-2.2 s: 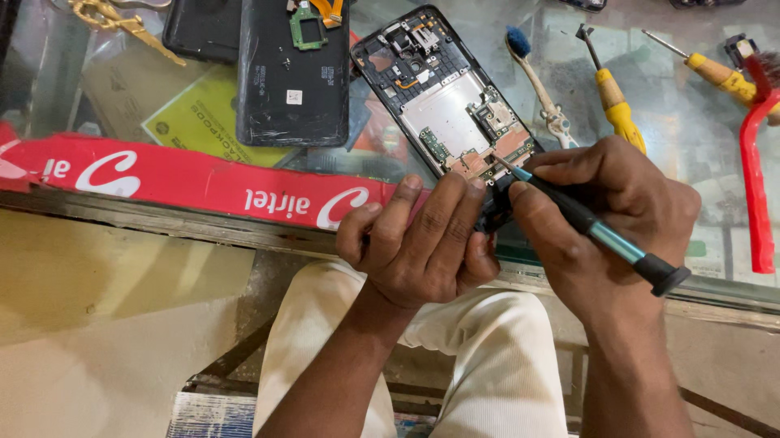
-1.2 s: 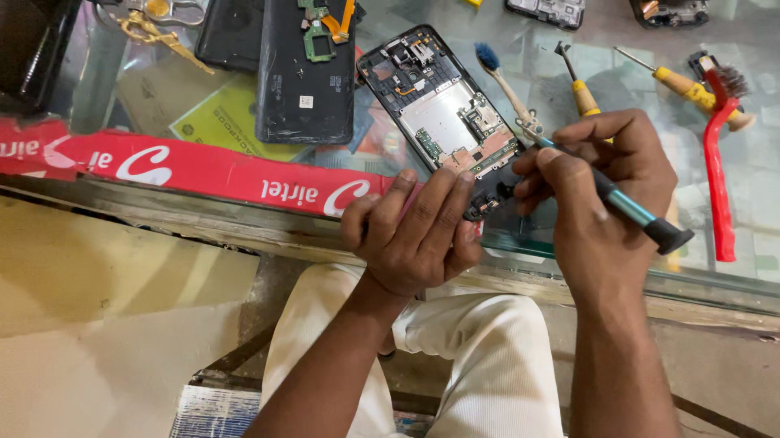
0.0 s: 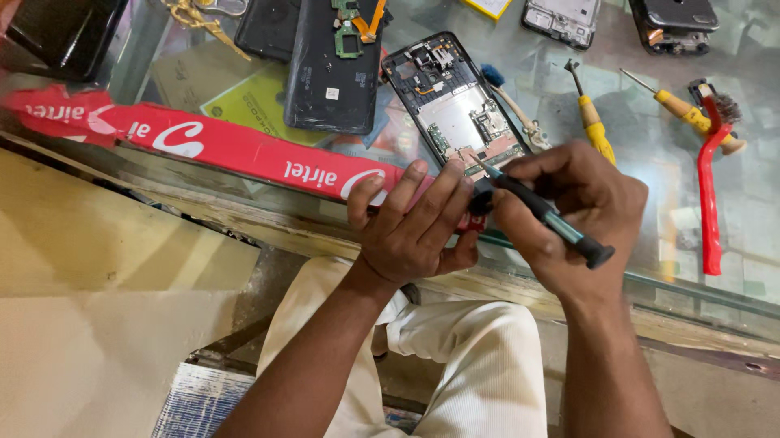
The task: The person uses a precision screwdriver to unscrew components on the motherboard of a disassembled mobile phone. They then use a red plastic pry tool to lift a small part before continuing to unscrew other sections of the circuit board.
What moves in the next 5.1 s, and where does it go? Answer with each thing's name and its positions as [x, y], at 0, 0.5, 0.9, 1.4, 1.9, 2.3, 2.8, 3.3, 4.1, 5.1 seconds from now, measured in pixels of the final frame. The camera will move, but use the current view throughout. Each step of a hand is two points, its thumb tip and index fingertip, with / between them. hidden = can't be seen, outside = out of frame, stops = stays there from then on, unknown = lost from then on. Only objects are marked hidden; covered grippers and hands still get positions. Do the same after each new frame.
right hand: [513, 187]/[525, 171] [513, 193]/[524, 190] [510, 189]/[524, 186] [514, 193]/[526, 182] [515, 190]/[524, 184] [517, 193]/[526, 184] [513, 187]/[522, 179] [514, 186]/[525, 180] stops

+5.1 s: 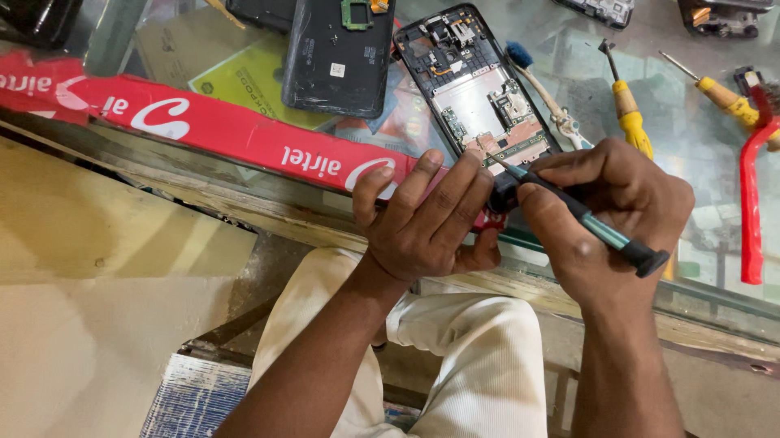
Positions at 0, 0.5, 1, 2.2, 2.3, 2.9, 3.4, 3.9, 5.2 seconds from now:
black and teal precision screwdriver: [572, 206] [558, 202] [569, 203] [558, 195] [543, 191] [554, 192] [564, 201] [554, 202] [562, 205]
right hand: [539, 185]/[551, 179] [530, 178]/[542, 172] [540, 185]/[551, 177] [527, 176]/[543, 166] [527, 178]/[541, 166] [525, 174]/[540, 171] [531, 180]/[547, 173] [523, 178]/[540, 167] [533, 182]/[552, 174]

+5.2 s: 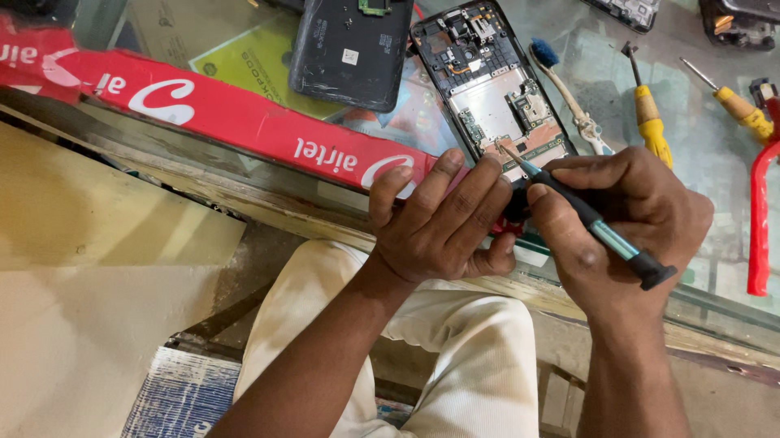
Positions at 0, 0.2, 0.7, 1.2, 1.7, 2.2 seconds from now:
black and teal precision screwdriver: [580, 211] [579, 211] [572, 210] [566, 217] [606, 193] [584, 206]
right hand: [552, 186]/[570, 179] [549, 185]/[565, 176] [547, 184]/[562, 177] [546, 190]/[560, 180] [560, 167]/[582, 153] [558, 185]/[573, 175]

